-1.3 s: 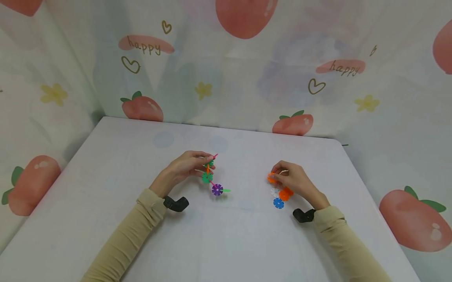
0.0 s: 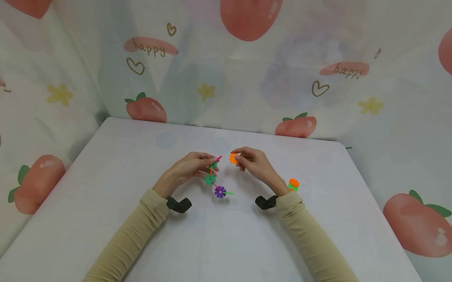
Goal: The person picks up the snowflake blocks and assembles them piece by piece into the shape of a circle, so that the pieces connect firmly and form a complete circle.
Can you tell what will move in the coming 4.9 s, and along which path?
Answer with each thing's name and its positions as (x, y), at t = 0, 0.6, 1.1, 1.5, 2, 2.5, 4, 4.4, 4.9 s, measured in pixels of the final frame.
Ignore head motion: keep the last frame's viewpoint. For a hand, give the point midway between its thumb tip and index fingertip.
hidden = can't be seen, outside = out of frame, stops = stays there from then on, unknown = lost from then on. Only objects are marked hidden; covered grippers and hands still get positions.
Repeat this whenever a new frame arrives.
multicolored snowflake block chain: (210, 179) (209, 182) (208, 183) (211, 190) (214, 190) (212, 188) stops
orange snowflake block: (234, 158) (227, 160) (225, 160) (224, 165) (218, 161) (213, 159) stops
orange snowflake block: (294, 183) (294, 183) (294, 183) (294, 183) (294, 183) hidden (292, 180) (280, 176) (261, 167)
right hand: (241, 156) (235, 157) (232, 157) (232, 160) (240, 157) (264, 165) (298, 179) (287, 173) (268, 167)

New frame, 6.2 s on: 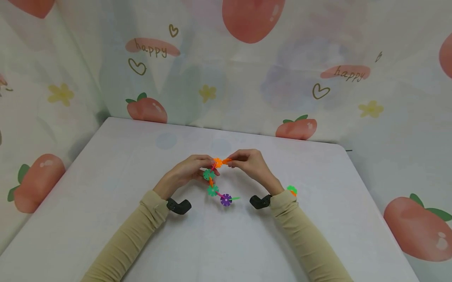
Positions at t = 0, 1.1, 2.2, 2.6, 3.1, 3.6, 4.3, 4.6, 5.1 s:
orange snowflake block: (218, 163) (214, 170) (206, 167) stops
orange snowflake block: (227, 161) (221, 164) (212, 160) stops
orange snowflake block: (286, 200) (286, 200) (286, 200) (286, 200) (286, 200) (286, 195) (259, 177) (249, 169) (231, 162)
right hand: (235, 162) (229, 164) (264, 170) (281, 181) (292, 193) (292, 195) (268, 173) (257, 168) (240, 160)

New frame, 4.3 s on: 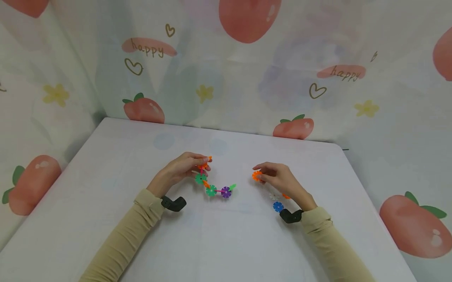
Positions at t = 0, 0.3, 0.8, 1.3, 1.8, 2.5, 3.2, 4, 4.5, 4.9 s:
orange snowflake block: (209, 158) (210, 159) (210, 159) (210, 161) (210, 162) (210, 164) (209, 164) (203, 164) stops
orange snowflake block: (257, 176) (246, 169) (229, 162) (220, 158) (217, 160) (217, 161) (213, 157) (206, 158) stops
right hand: (265, 173) (254, 168) (237, 160) (227, 156) (226, 157) (225, 157) (235, 155) (268, 170) (290, 184) (295, 192)

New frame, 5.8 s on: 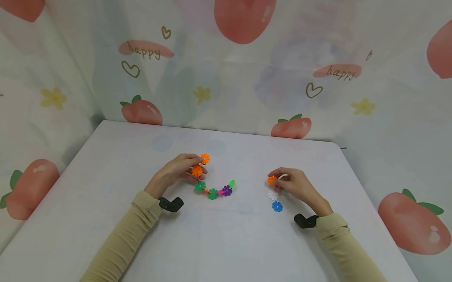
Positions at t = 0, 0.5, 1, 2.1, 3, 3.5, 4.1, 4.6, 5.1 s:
multicolored snowflake block chain: (213, 193) (213, 194) (213, 194) (213, 195) (221, 198) stops
orange snowflake block: (197, 171) (197, 171) (197, 171) (198, 173) (202, 176) (199, 182) stops
orange snowflake block: (205, 158) (206, 160) (206, 160) (207, 161) (208, 163) (204, 170) stops
orange snowflake block: (272, 181) (255, 172) (239, 165) (216, 158) (214, 160) (211, 162) (208, 164) stops
right hand: (279, 179) (263, 172) (247, 165) (224, 160) (221, 159) (224, 161) (248, 166) (265, 174) (284, 180)

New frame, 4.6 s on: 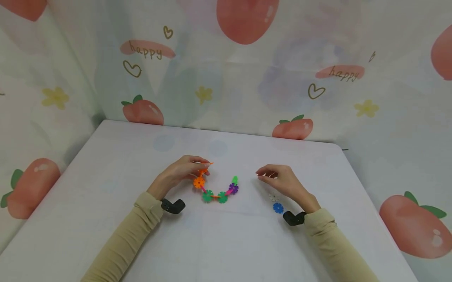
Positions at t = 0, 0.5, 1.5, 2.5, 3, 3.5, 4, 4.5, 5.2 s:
light green snowflake block: (288, 190) (288, 190) (287, 188) (256, 173) (240, 166) (225, 163) (218, 162) (216, 163) (208, 159)
right hand: (266, 175) (285, 181) (295, 187) (264, 171) (247, 164) (233, 162) (226, 161) (224, 161) (236, 158)

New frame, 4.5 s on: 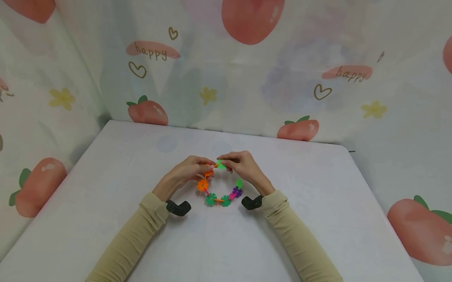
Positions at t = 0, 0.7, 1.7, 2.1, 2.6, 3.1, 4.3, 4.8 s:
orange snowflake block: (208, 174) (203, 173) (199, 177) stops
light green snowflake block: (220, 164) (212, 160) (209, 165) stops
white snowflake block: (279, 199) (279, 199) (279, 199) (279, 197) (271, 189) (257, 178) (223, 165) (219, 164)
right hand: (228, 162) (241, 159) (283, 189) (286, 197) (279, 187) (264, 176) (232, 166) (230, 165)

